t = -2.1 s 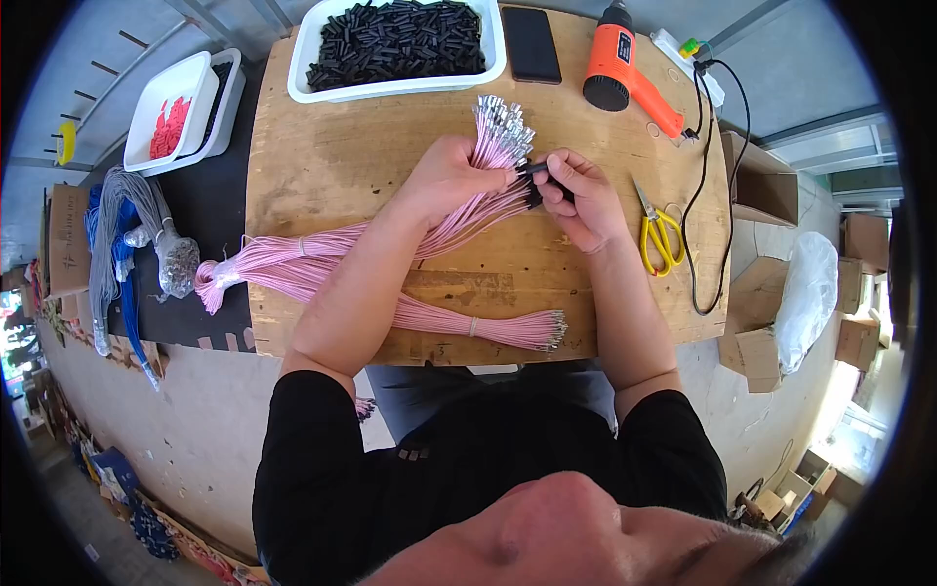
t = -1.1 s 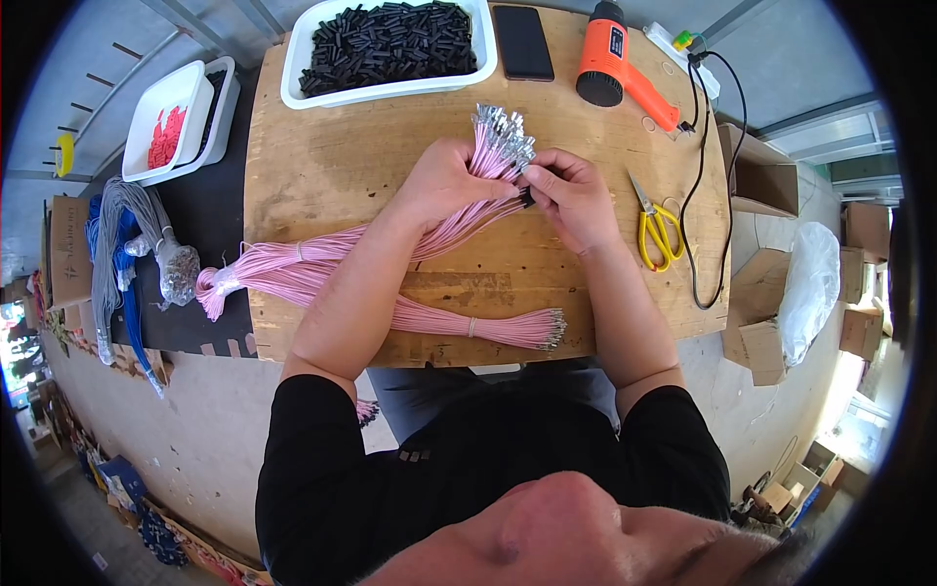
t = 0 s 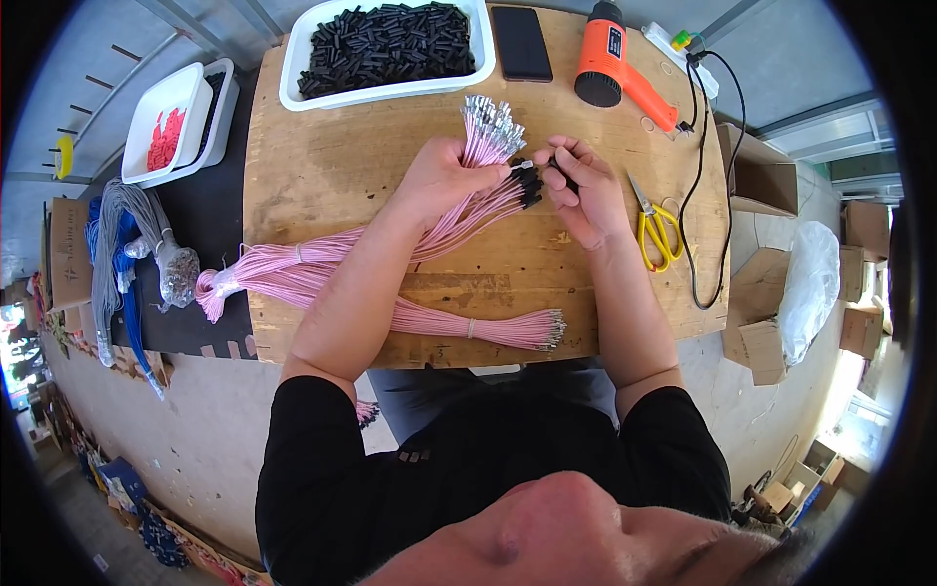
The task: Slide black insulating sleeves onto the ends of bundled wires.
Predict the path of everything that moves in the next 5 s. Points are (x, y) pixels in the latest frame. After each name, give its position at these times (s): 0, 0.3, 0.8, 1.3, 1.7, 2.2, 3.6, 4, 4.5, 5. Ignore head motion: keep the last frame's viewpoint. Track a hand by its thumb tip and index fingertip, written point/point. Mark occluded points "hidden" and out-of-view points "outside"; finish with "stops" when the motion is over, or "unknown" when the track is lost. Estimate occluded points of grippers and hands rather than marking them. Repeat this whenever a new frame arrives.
right hand: (563, 152)/(551, 138) (569, 145)/(551, 141) (555, 158)/(546, 149) (546, 159)/(541, 155) (544, 163)/(541, 155) (542, 166)/(539, 155) (558, 151)/(549, 150) (540, 163)/(533, 157) (571, 152)/(557, 138) (573, 144)/(562, 137)

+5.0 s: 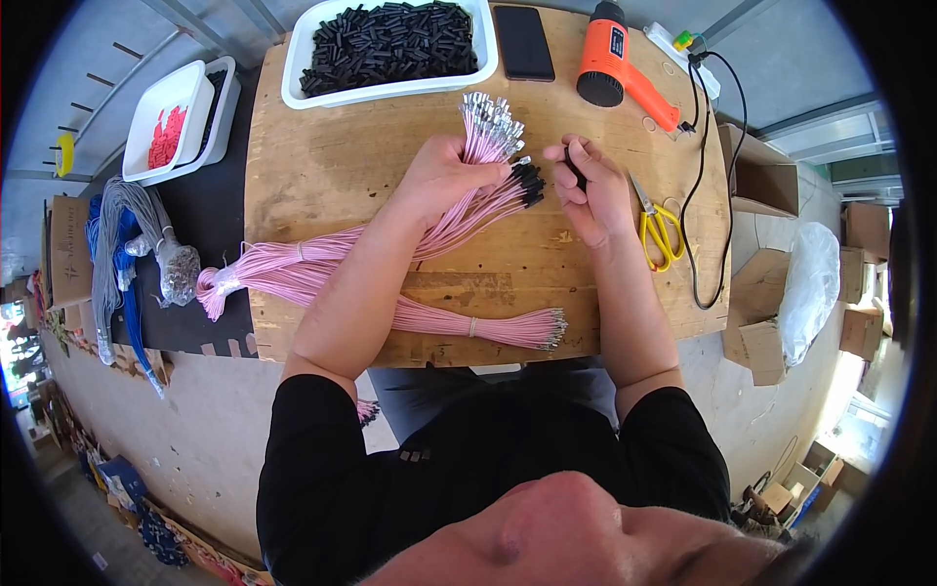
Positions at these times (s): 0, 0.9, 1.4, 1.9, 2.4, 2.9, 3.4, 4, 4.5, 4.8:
handful of black sleeves: (577, 174) (577, 171) (577, 169) (578, 170) (575, 169) (571, 181) (563, 189) (566, 190) (569, 190) (581, 177)
right hand: (575, 143)/(565, 136) (547, 161)/(540, 149) (545, 164)/(538, 148) (544, 163)/(541, 151) (542, 164)/(539, 158) (567, 145)/(550, 151) (554, 155)/(541, 162) (552, 155)/(548, 152) (558, 153)/(543, 153) (578, 147)/(562, 133)

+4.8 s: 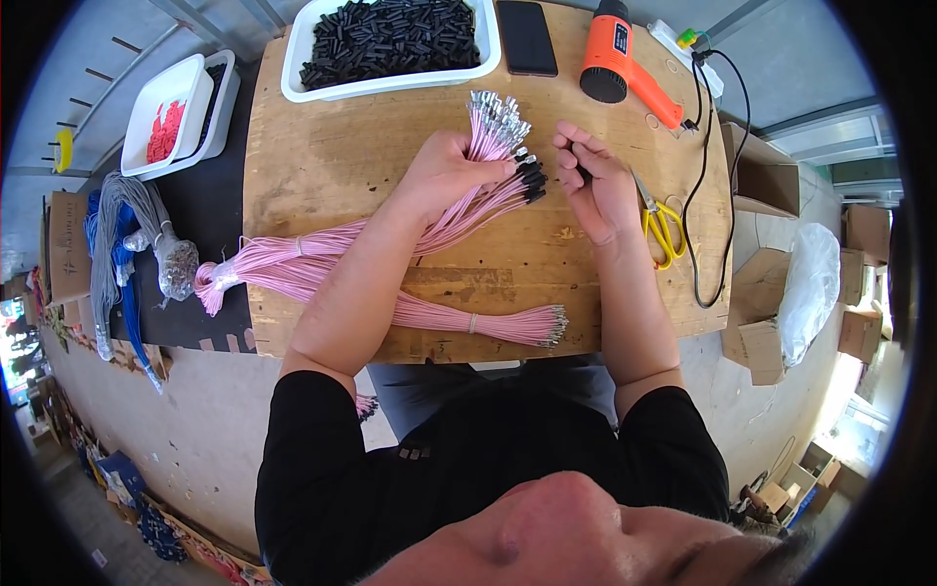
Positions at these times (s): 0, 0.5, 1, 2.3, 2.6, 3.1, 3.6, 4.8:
black insulating sleeve: hidden hidden hidden (572, 145) (564, 147) (550, 150) (539, 155) (541, 157)
right hand: (580, 143)/(564, 128) (596, 137)/(583, 134) (583, 139)/(576, 141) (582, 144)/(573, 132) (575, 143)/(567, 134) (560, 153)/(553, 142) stops

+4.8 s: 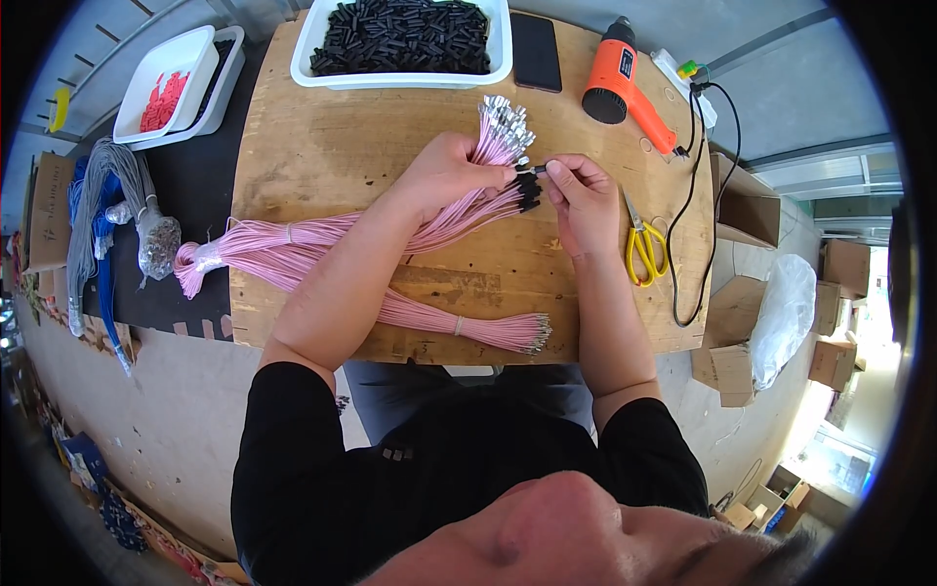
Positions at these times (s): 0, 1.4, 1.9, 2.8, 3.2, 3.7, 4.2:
handful of black sleeves: hidden (572, 188) (574, 186) (583, 171) (564, 173) (564, 185) (565, 176)
right hand: (553, 167)/(549, 161) (570, 161)/(559, 144) (574, 155)/(562, 145) (587, 163)/(579, 145) (570, 164)/(560, 150) (564, 164)/(553, 150) (560, 166)/(552, 152)

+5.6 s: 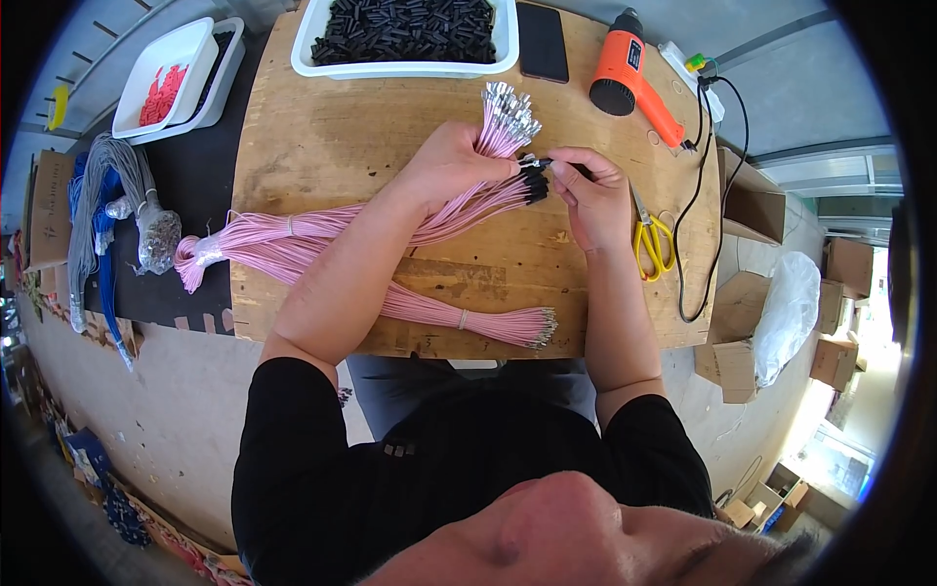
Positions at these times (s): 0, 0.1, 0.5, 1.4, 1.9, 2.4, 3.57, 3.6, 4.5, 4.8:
right hand: (556, 167)/(554, 152) (555, 168)/(554, 152) (566, 156)/(555, 145) (572, 152)/(562, 145) (581, 156)/(575, 135) (597, 154)/(588, 138) (566, 158)/(558, 147) (564, 159)/(557, 148) (555, 163)/(549, 152) (557, 161)/(552, 149)

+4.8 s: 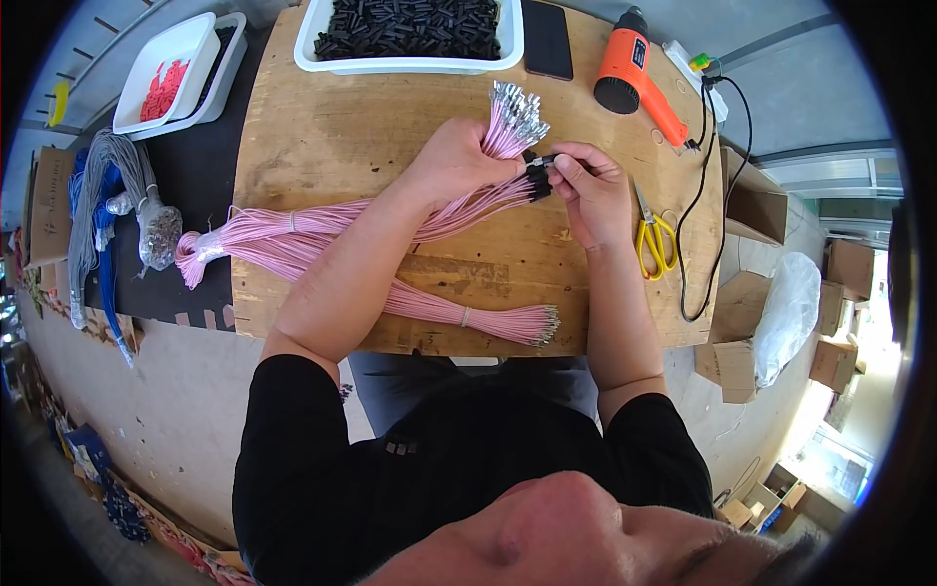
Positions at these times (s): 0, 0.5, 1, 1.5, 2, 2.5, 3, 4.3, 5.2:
handful of black sleeves: hidden hidden (575, 181) (571, 190) (582, 182) (581, 170) (581, 172) (582, 156) (579, 164)
right hand: (561, 159)/(556, 146) (558, 160)/(554, 154) (575, 145)/(558, 149) (566, 153)/(552, 158) (581, 143)/(567, 149) (551, 156)/(548, 144) (550, 161)/(547, 148) (580, 163)/(578, 140) (556, 162)/(553, 149)

